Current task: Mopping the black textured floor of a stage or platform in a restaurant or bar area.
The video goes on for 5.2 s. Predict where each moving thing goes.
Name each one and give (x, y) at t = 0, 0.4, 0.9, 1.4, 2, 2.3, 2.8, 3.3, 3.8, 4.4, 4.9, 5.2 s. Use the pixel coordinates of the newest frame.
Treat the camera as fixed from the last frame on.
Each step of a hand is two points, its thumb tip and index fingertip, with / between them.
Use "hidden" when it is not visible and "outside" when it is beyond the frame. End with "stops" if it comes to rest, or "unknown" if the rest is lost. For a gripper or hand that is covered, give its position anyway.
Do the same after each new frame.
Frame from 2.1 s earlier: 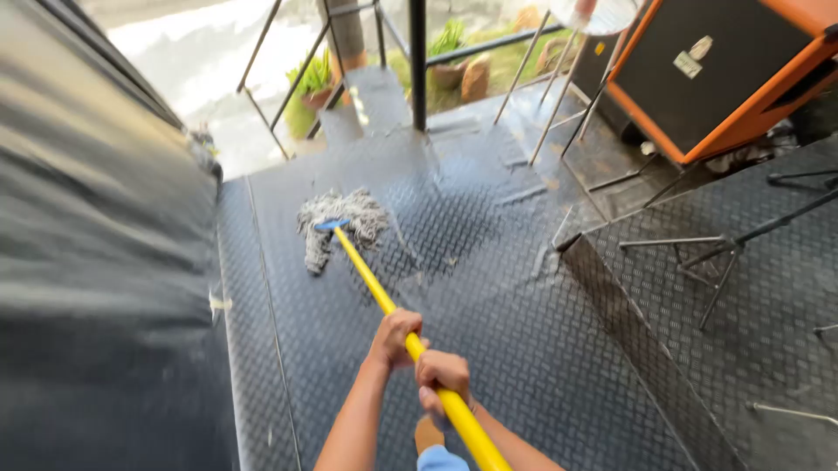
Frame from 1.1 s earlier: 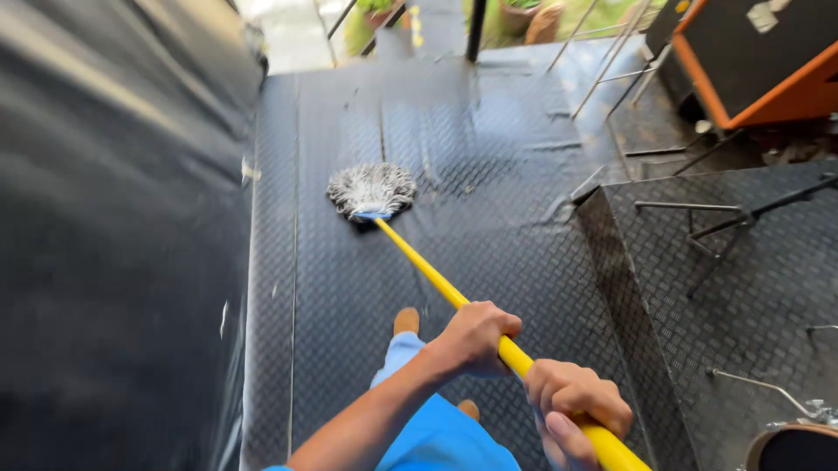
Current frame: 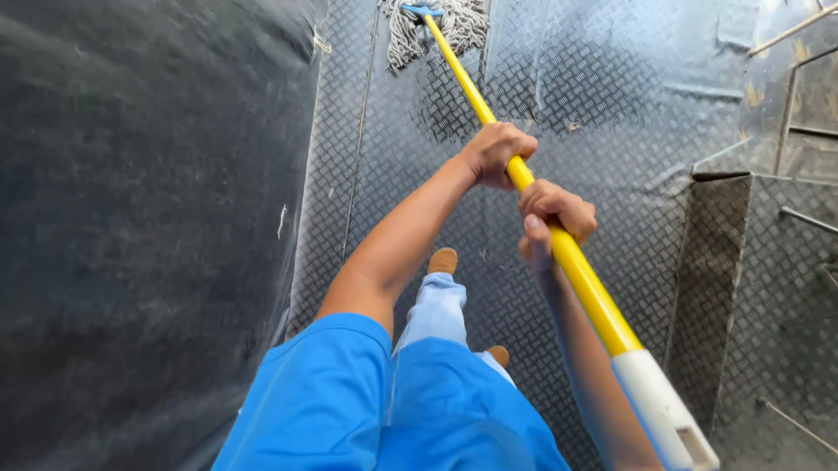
string mop with yellow handle: (477, 102) (429, 176) (324, 397) (253, 397) (188, 359) (188, 446) outside outside (246, 419) (250, 442) outside outside
left hand: (523, 175)/(516, 159) (463, 222)/(462, 209) (389, 447)/(388, 440) (313, 429)/(306, 429) (257, 366)/(248, 365) (260, 446)/(258, 443) outside outside (287, 415)/(282, 414) (299, 439)/(290, 437) outside outside
right hand: (529, 213)/(534, 224) (450, 302)/(458, 307) outside outside outside outside outside outside outside outside outside outside

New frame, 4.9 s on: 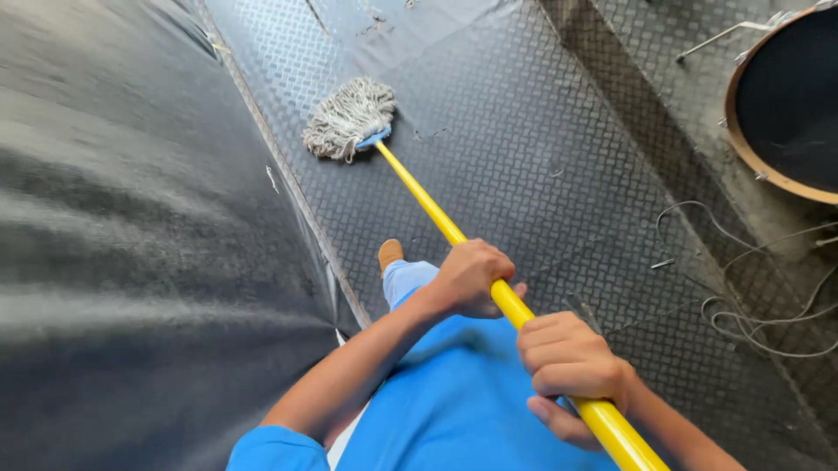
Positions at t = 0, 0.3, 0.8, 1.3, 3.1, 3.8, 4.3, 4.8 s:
string mop with yellow handle: (441, 220) (466, 151) (411, 107) (452, 110) (569, 139) (597, 87) (755, 319) (656, 286)
left hand: (517, 291)/(493, 289) (507, 251)/(504, 231) (429, 205)/(426, 192) (464, 200)/(459, 187) (597, 213)/(601, 207) (630, 164)/(627, 152) (791, 399)/(795, 381) (746, 415)/(747, 403)
right hand: (527, 410)/(555, 406) (553, 275)/(566, 290) (450, 216)/(466, 226) (505, 208)/(519, 213) (667, 249)/(679, 258) (775, 181)/(767, 191) outside (728, 405)/(722, 412)

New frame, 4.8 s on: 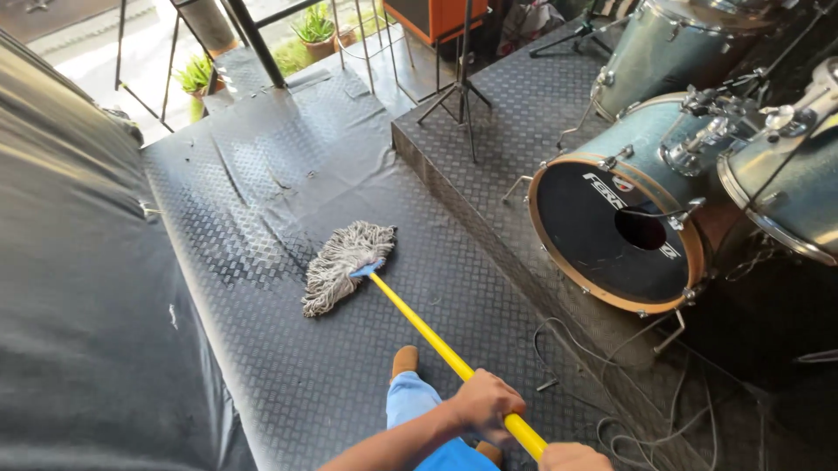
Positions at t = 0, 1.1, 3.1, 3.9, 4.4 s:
string mop with yellow handle: (436, 341) (337, 170) (367, 249) (345, 130) (367, 176)
left hand: (510, 435)/(505, 420) (388, 233)/(376, 226) (427, 318)/(409, 308) (394, 184)/(379, 176) (416, 237)/(397, 230)
right hand: (555, 458)/(550, 467) (365, 224)/(382, 238) (411, 343)/(424, 356) (388, 192)/(396, 202) (388, 253)/(401, 254)

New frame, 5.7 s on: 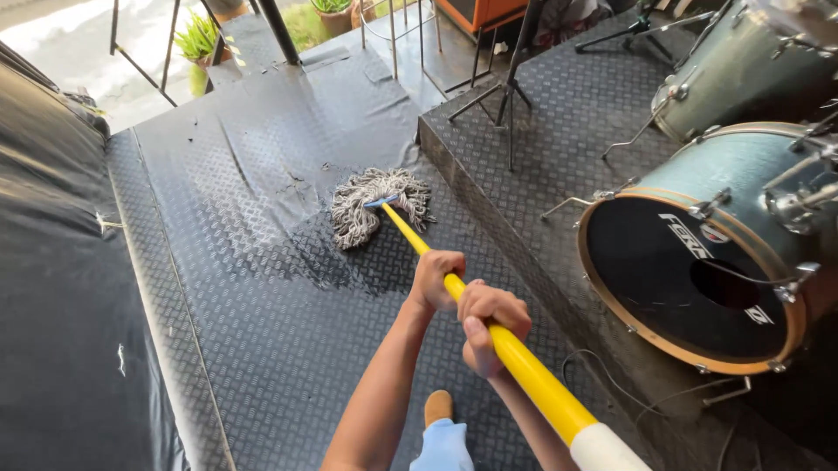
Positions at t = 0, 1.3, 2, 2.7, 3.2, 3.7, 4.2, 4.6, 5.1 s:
string mop with yellow handle: (415, 241) outside outside (434, 393) (420, 241) (508, 339) outside outside (523, 234)
left hand: (471, 300)/(453, 280) outside outside (498, 441)/(473, 436) (483, 302)/(457, 294) (569, 377)/(538, 367) outside outside (583, 289)/(562, 288)
right hand: (468, 313)/(476, 330) outside outside outside (469, 376)/(488, 382) outside unknown

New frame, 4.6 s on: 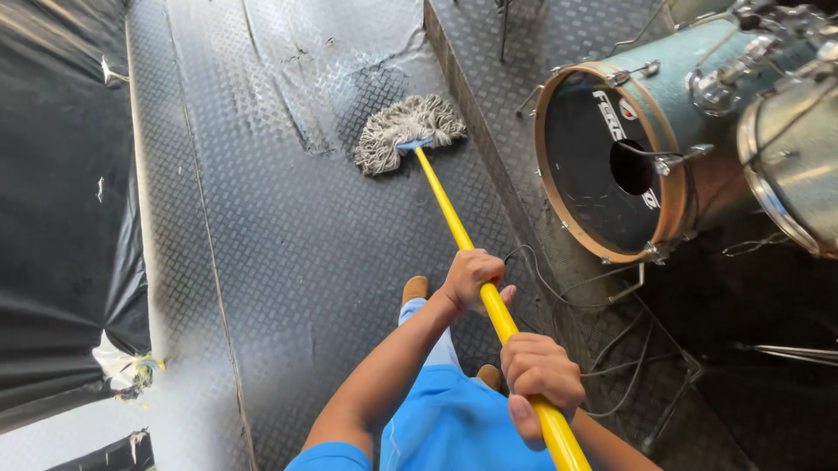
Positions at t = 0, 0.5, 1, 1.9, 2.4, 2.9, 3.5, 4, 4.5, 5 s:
string mop with yellow handle: (453, 220) (435, 53) (416, 28) (557, 311) (487, 191) (455, 61) (445, 53) (490, 286) outside (431, 221)
left hand: (509, 290)/(491, 286) (491, 130)/(473, 125) (457, 106)/(440, 100) (643, 396)/(621, 388) (540, 270)/(527, 263) (499, 140)/(482, 134) (479, 131)/(465, 121) (546, 321)/(519, 311) outside (500, 278)/(476, 270)
right hand: (504, 406)/(521, 403) (486, 130)/(494, 139) (433, 52)/(440, 76) outside (572, 359)/(587, 353) (488, 96)/(497, 122) (473, 77)/(481, 104) outside outside (487, 373)/(504, 380)

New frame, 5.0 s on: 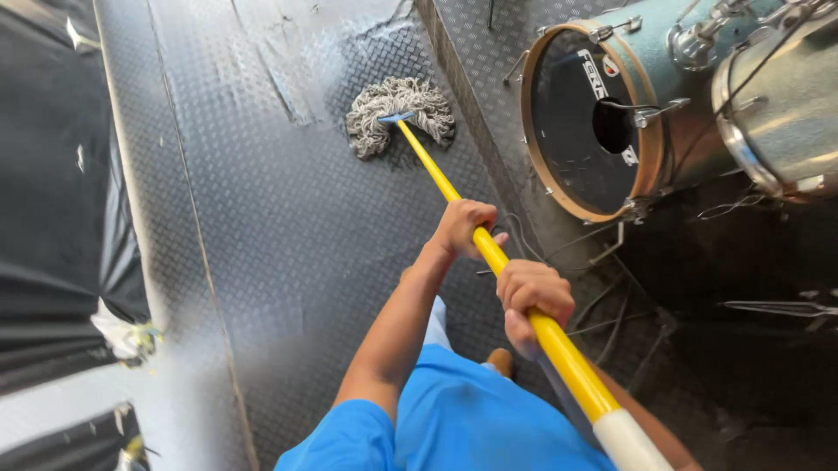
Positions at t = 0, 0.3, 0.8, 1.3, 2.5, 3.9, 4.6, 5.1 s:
string mop with yellow handle: (441, 181) (398, 129) (398, 155) (484, 373) (369, 161) (387, 419) (311, 175) (284, 154)
left hand: (504, 241)/(481, 234) (450, 198)/(430, 186) (445, 216)/(432, 202) (517, 391)/(519, 379) (427, 226)/(413, 215) (480, 455)/(454, 452) (392, 226)/(371, 225) (352, 214)/(333, 208)
right hand: (501, 310)/(515, 319) (400, 217)/(414, 230) (421, 246)/(436, 256) outside (394, 277)/(408, 275) outside (346, 299)/(361, 295) (285, 254)/(311, 259)

